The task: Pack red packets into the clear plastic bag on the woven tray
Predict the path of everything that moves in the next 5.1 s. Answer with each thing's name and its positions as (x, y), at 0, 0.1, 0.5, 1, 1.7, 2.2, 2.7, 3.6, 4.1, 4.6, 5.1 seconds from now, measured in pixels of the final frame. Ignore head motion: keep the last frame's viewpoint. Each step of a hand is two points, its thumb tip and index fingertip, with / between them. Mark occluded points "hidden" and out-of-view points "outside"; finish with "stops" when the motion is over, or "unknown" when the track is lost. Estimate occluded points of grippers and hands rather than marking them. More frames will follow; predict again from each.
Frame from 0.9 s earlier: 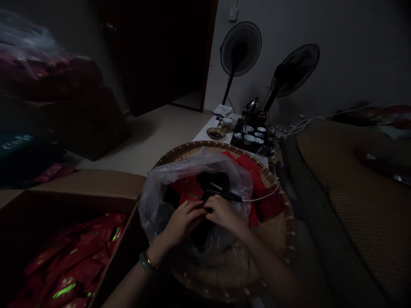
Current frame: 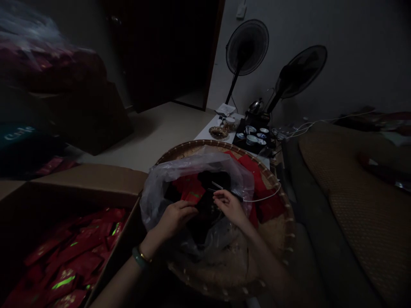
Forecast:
red foil packet with gold print: (196, 210) (198, 211) (203, 221) (203, 209) (206, 205) (206, 213) (209, 222) (207, 214) (204, 203) (206, 204) (208, 207)
left hand: (195, 213)/(199, 212) (196, 213)/(199, 213) (200, 206)/(199, 194) (198, 197)/(193, 203) (213, 224)/(208, 211) (211, 214)/(209, 213) (215, 212)/(213, 213) (216, 210)/(214, 207) (211, 199)/(209, 197) (214, 201)/(213, 197) (216, 200)/(215, 199)
right hand: (215, 200)/(213, 196) (210, 206)/(208, 197) (205, 206)/(206, 208) (204, 218)/(208, 223) (213, 200)/(213, 202) (212, 201)/(214, 200) (206, 203)/(208, 207) (207, 196)/(210, 200) (218, 196)/(217, 183) (222, 200)/(218, 185) (216, 197)/(214, 189)

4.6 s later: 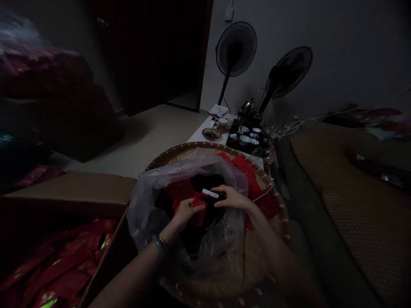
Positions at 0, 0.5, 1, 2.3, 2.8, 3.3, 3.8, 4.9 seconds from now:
red foil packet with gold print: (198, 210) (201, 214) (201, 215) (202, 217) (202, 217) (52, 305) stops
red foil packet with gold print: hidden hidden hidden hidden hidden hidden (183, 202) (197, 207)
left hand: (207, 207)/(205, 202) (209, 206)/(208, 204) (198, 194)/(203, 198) (201, 202)/(201, 204) (189, 202)/(193, 206) (185, 204)/(185, 198) (181, 210)/(180, 195) (192, 209)/(191, 205)
right hand: (215, 205)/(211, 189) (209, 202)/(206, 193) (208, 202)/(206, 194) (205, 200)/(205, 203) (198, 219)/(198, 208) (173, 199)/(170, 186) (190, 203)/(187, 197) (206, 202)/(202, 191)

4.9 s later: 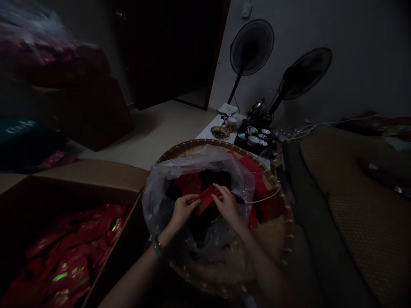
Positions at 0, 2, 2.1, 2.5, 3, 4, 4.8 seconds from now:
red foil packet with gold print: (205, 199) (204, 207) (204, 207) (197, 199) (194, 202) stops
left hand: (201, 201)/(200, 197) (203, 213)/(209, 196) (202, 212)/(208, 198) (193, 206)/(198, 190) (190, 207)/(196, 194) (192, 212)/(199, 196) (191, 213)/(198, 199)
right hand: (214, 195)/(211, 185) (204, 204)/(197, 202) (205, 204)/(199, 201) (204, 223)/(198, 203) (205, 215)/(198, 208) (214, 203)/(209, 193) (203, 205)/(197, 201)

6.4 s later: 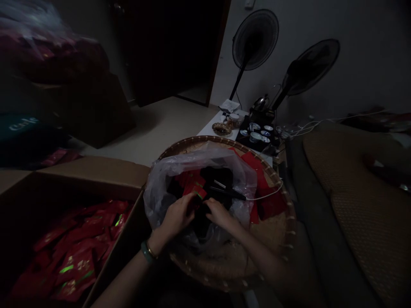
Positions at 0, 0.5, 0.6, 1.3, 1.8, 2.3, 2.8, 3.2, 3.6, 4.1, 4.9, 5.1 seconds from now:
red foil packet with gold print: (199, 197) (197, 200) (196, 201) (195, 210) (202, 208) (201, 207) (202, 209) (203, 204) (202, 204) (201, 203) (199, 203) (199, 206)
left hand: (191, 209)/(195, 195) (191, 211)/(196, 197) (190, 211)/(196, 196) (192, 214)/(195, 200) (202, 215)/(201, 208) (195, 218)/(197, 210) (202, 200)/(203, 203) (202, 201)/(202, 187) (197, 205)/(203, 198) (195, 209)/(202, 203) (200, 211)/(202, 214) (201, 214)/(204, 216)
right hand: (209, 215)/(202, 207) (206, 200)/(204, 196) (201, 200)/(199, 193) (197, 220)/(198, 204) (206, 206)/(207, 190) (210, 199)/(209, 198) (206, 204)/(209, 200) (207, 202)/(208, 202) (211, 203)/(206, 200) (213, 209)/(208, 208) (212, 202)/(212, 198) (204, 207)/(202, 201)

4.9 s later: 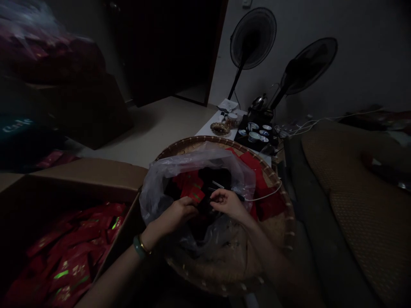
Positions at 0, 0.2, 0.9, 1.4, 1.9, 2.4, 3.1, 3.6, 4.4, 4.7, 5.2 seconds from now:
red foil packet with gold print: (196, 205) (196, 208) (194, 209) (194, 210) (195, 211) (193, 213) (194, 213) (196, 215) (199, 217) (202, 216) (204, 215)
left hand: (197, 213)/(200, 216) (199, 217)/(202, 219) (200, 215)/(198, 217) (199, 217)/(201, 217) (199, 219)/(200, 218) (197, 220)/(200, 220) (199, 220)/(202, 220) (201, 222)/(204, 221) (202, 206)/(202, 198) (205, 202)/(205, 201) (211, 208)/(211, 208)
right hand: (209, 204)/(210, 200) (201, 209)/(200, 203) (217, 202)/(213, 199) (207, 206)/(204, 206) (206, 210)/(204, 212) (209, 208)/(206, 207) (209, 210)/(205, 203) (208, 211)/(205, 211) (207, 210)/(206, 207) (209, 206)/(209, 204) (210, 202)/(210, 204)

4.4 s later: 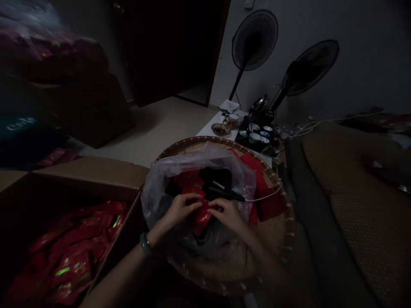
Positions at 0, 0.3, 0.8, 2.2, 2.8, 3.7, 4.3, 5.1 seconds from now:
red foil packet with gold print: (200, 216) (202, 215) (204, 214) (204, 204) (203, 202) (212, 204) stops
left hand: (202, 205)/(202, 197) (206, 201)/(206, 200) (212, 207)/(211, 208) (212, 207)/(208, 203) (212, 205)/(208, 202) (222, 211)/(217, 205) (221, 204)/(218, 203) (212, 194)/(209, 204)
right hand: (208, 210)/(207, 206) (209, 205)/(210, 203) (210, 201)/(211, 204) (222, 193)/(221, 182) (224, 191)/(226, 181) (222, 193)/(219, 188) (222, 194)/(219, 188) (225, 189)/(224, 182)

